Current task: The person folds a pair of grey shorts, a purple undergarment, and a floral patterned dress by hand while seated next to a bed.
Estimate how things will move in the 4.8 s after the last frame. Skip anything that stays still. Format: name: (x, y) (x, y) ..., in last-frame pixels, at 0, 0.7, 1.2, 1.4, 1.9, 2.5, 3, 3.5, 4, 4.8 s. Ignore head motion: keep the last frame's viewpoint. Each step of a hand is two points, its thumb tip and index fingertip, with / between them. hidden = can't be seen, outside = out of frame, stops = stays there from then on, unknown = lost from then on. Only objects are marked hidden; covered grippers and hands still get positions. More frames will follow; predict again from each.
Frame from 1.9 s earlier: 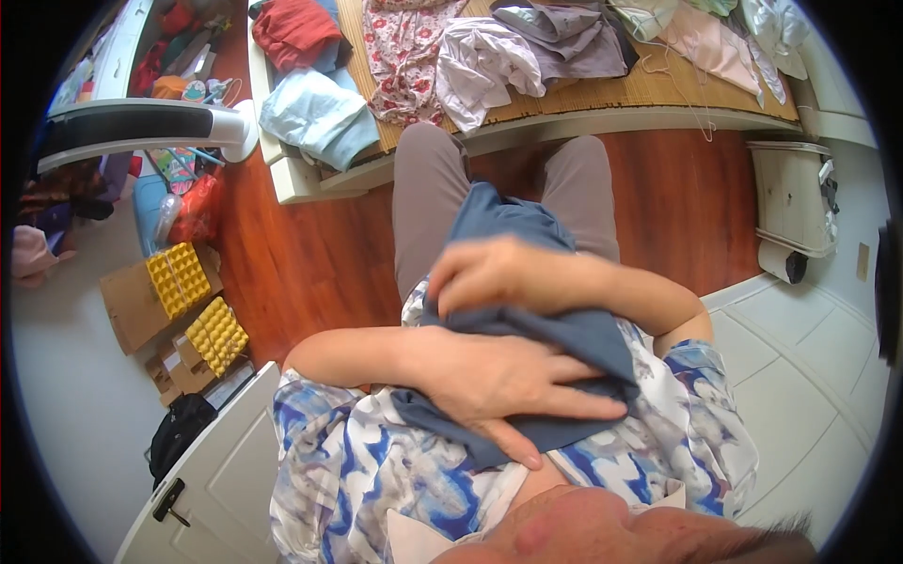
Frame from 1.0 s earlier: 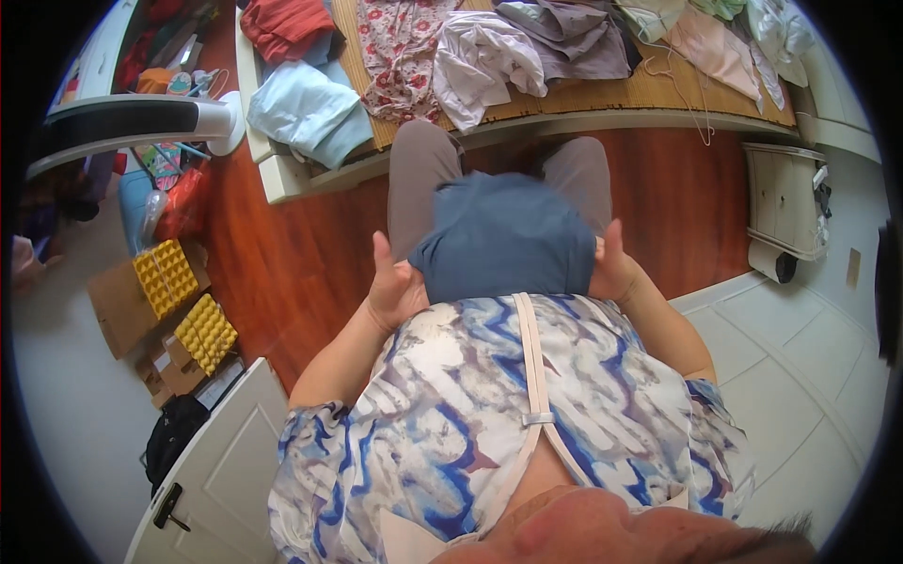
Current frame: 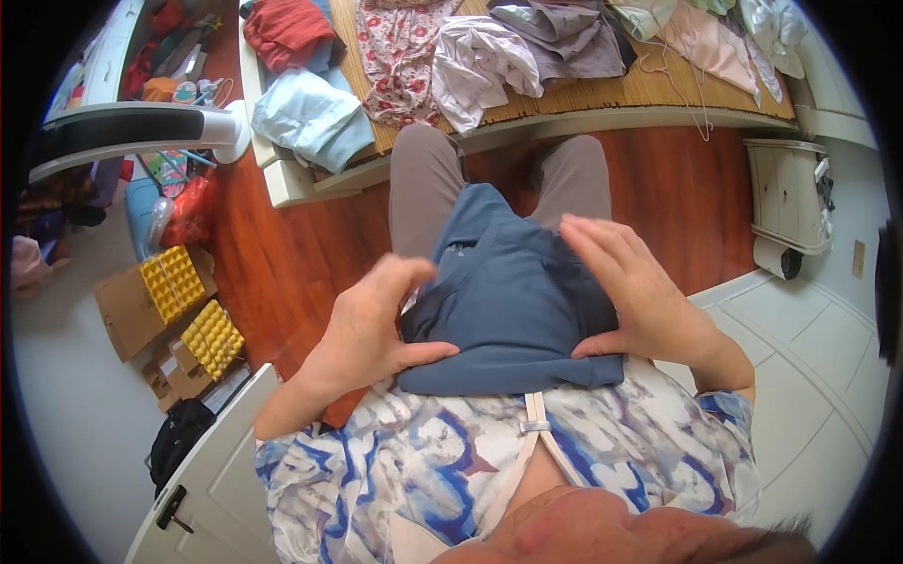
blue-grey shorts: (511, 303) (492, 235) (505, 84) (523, 57) (530, 330) (528, 242) (529, 187) (492, 267) (512, 158) (526, 193)
left hand: (445, 342)/(436, 276) (442, 291)/(460, 256) (376, 47)/(401, 48) (354, 22)/(388, 21) (450, 291)/(480, 296) (478, 251)/(478, 216) (436, 177)/(464, 181) (460, 218)/(489, 233) (453, 163)/(437, 135) (446, 103)/(460, 122)
right hand: (582, 341)/(567, 224) (560, 274)/(529, 230) (630, 68)/(614, 45) (688, 62)/(665, 38) (549, 327)/(503, 300) (546, 202)/(519, 197) (594, 177)/(581, 168) (538, 315)/(502, 242) (560, 150)/(538, 138) (570, 190)/(539, 170)

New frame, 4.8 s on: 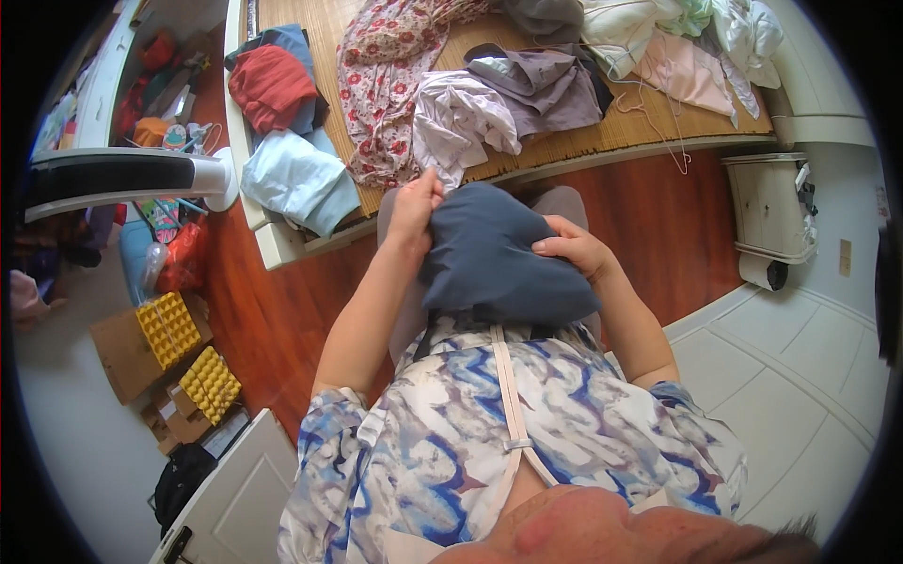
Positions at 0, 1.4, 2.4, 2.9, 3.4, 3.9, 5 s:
blue-grey shorts: (497, 257) (542, 96) stops
pale purple undergarment: (461, 120) (435, 135) (455, 177) (522, 188) (448, 159) (415, 210) (435, 256)
left hand: (428, 170)/(441, 187) (411, 199)/(436, 204) (353, 222)/(338, 213) (449, 249)/(369, 155) (421, 217)/(443, 202) (378, 181)/(415, 164) (403, 229)/(413, 207)
right hand: (537, 247)/(511, 230) (447, 196)/(449, 201) (607, 123)/(596, 97) (601, 116)/(568, 110) (493, 37)/outside (455, 263)/(447, 195) (450, 261)/(456, 256)

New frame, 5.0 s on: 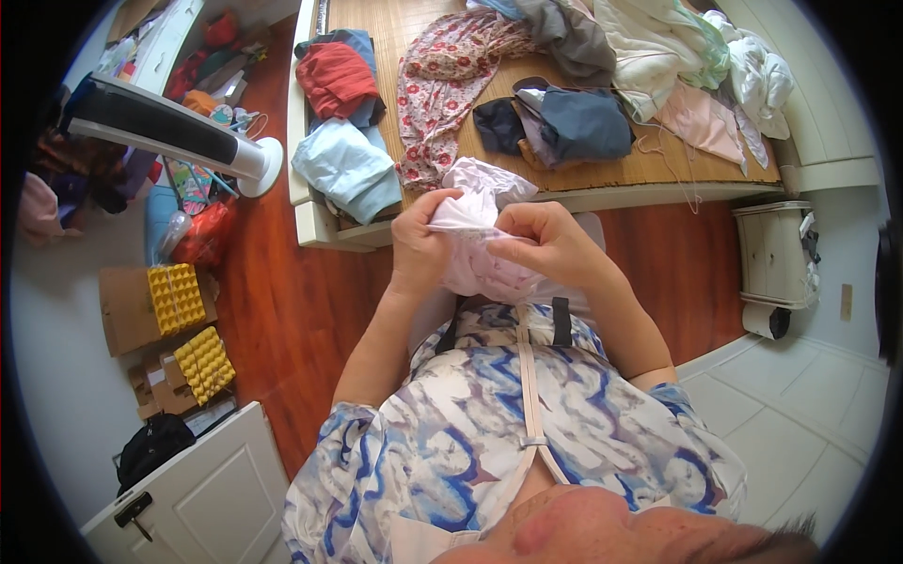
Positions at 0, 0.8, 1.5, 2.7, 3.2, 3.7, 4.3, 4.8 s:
left hand: (450, 217)/(463, 198) (471, 220)/(487, 202) (469, 224)/(485, 208) (478, 231)/(483, 198) (472, 234)/(490, 196) (469, 227)/(478, 187) (470, 219)/(455, 179) (470, 219)/(458, 164)
right hand: (495, 246)/(500, 245) (522, 233)/(502, 214) (538, 209)/(522, 194) (527, 216)/(508, 198) (511, 214)/(508, 189) (506, 226)/(501, 189) (490, 233)/(490, 193) (512, 265)/(476, 212)

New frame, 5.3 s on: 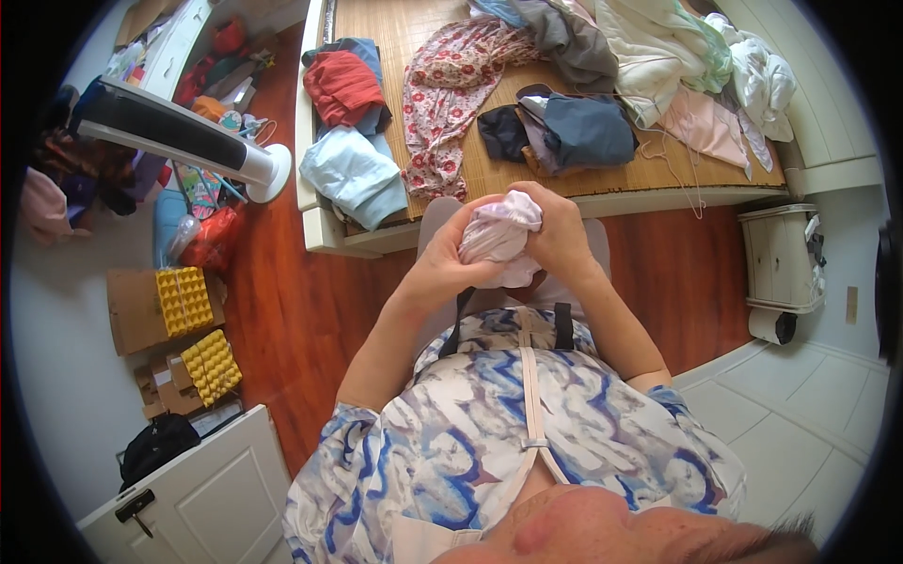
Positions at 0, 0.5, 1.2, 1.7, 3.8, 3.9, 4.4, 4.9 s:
pale purple undergarment: (499, 237) (483, 234) (494, 236) (475, 233) (512, 201) (505, 189) (514, 196) (452, 233)
left hand: (502, 266)/(504, 201) (473, 232)/(467, 182) (461, 231)/(483, 186) (439, 198)/(445, 155) (430, 206)/(439, 196) (398, 179)/(427, 168) (424, 196)/(444, 186) (416, 192)/(451, 182)
right hand: (513, 215)/(513, 192) (501, 229)/(499, 192) (508, 230)/(488, 185) (511, 209)/(506, 194) (597, 153)/(576, 154) (617, 140)/(595, 142) (622, 137)/(600, 139) (509, 225)/(504, 172)

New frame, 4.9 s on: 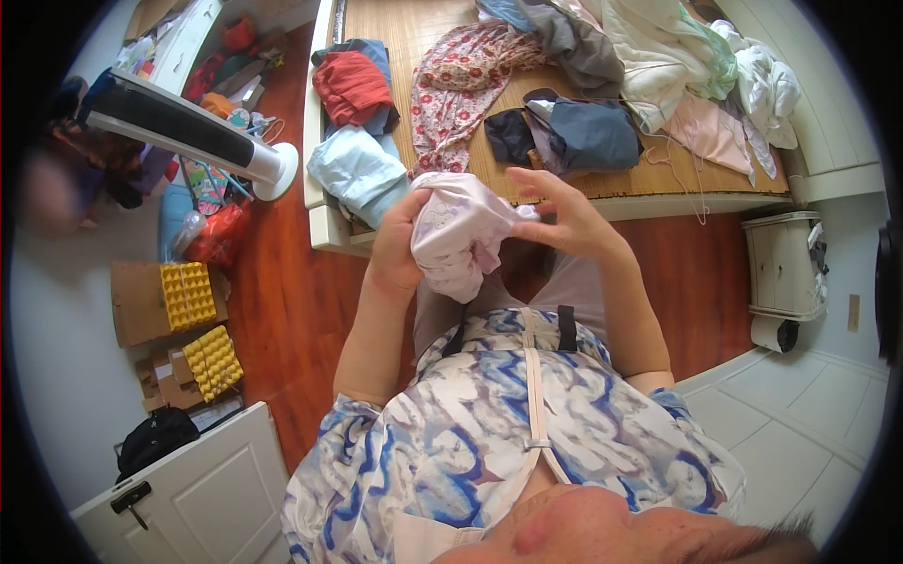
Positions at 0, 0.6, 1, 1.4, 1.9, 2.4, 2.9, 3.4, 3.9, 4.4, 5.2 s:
pale purple undergarment: (460, 231) (480, 252) (473, 228) (489, 235) (494, 229) (485, 240) (487, 245) (491, 243) (492, 232) (485, 232) (471, 237)
left hand: (425, 189)/(461, 181) (476, 243)/(480, 226) (448, 211)/(456, 199) (470, 224)/(461, 202) (489, 246)/(498, 233) (466, 238)/(474, 192) (470, 219)/(453, 177) (477, 222)/(452, 170) (479, 252)/(487, 189) (454, 233)/(477, 192) (403, 213)/(449, 180)
right hand: (518, 226)/(514, 172) (492, 239)/(480, 233) (492, 226)/(482, 207) (484, 250)/(478, 230) (520, 197)/(515, 175) (508, 224)/(499, 192) (501, 267)/(473, 208) (502, 261)/(470, 214) (511, 223)/(505, 185) (510, 222)/(504, 186) (493, 211)/(479, 193)

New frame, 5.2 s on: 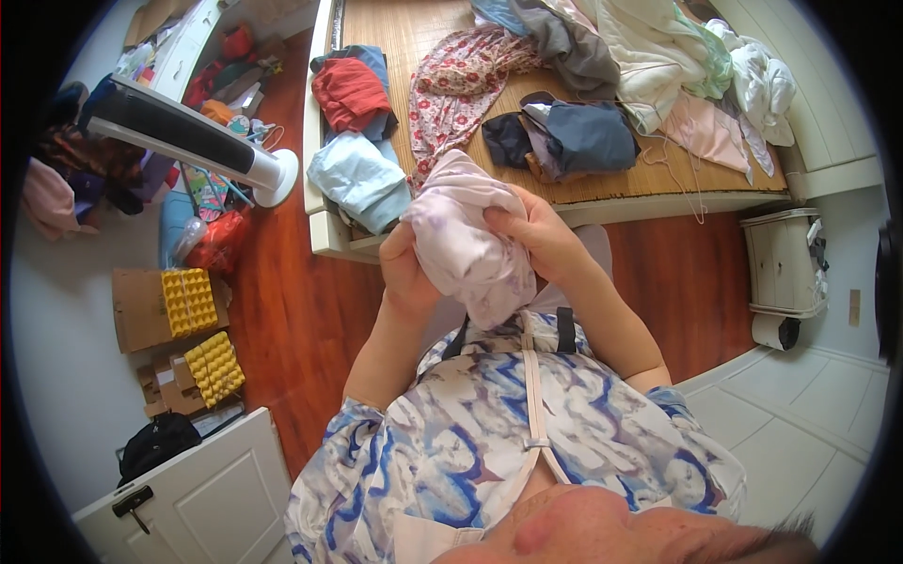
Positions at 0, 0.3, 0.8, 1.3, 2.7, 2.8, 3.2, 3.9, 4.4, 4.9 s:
pale purple undergarment: (468, 240) (467, 242) (470, 239) (465, 243) (428, 238) (429, 242) (406, 246) (415, 238) (531, 163) (532, 174)
left hand: (400, 217)/(445, 184) (440, 198)/(454, 177) (460, 210)/(464, 185) (439, 225)/(448, 166) (353, 209)/(347, 174) (376, 213)/(371, 168) (319, 221)/(307, 172) (312, 205)/(306, 163) (407, 148)/(391, 101) (487, 208)/(476, 170)
right hand: (490, 213)/(475, 195) (499, 215)/(493, 207) (487, 223)/(487, 225) (488, 223)/(485, 220) (511, 191)/(525, 138) (476, 235)/(466, 187) (507, 210)/(500, 183) (507, 237)/(506, 227) (594, 104)/(556, 98) (576, 125)/(542, 117)

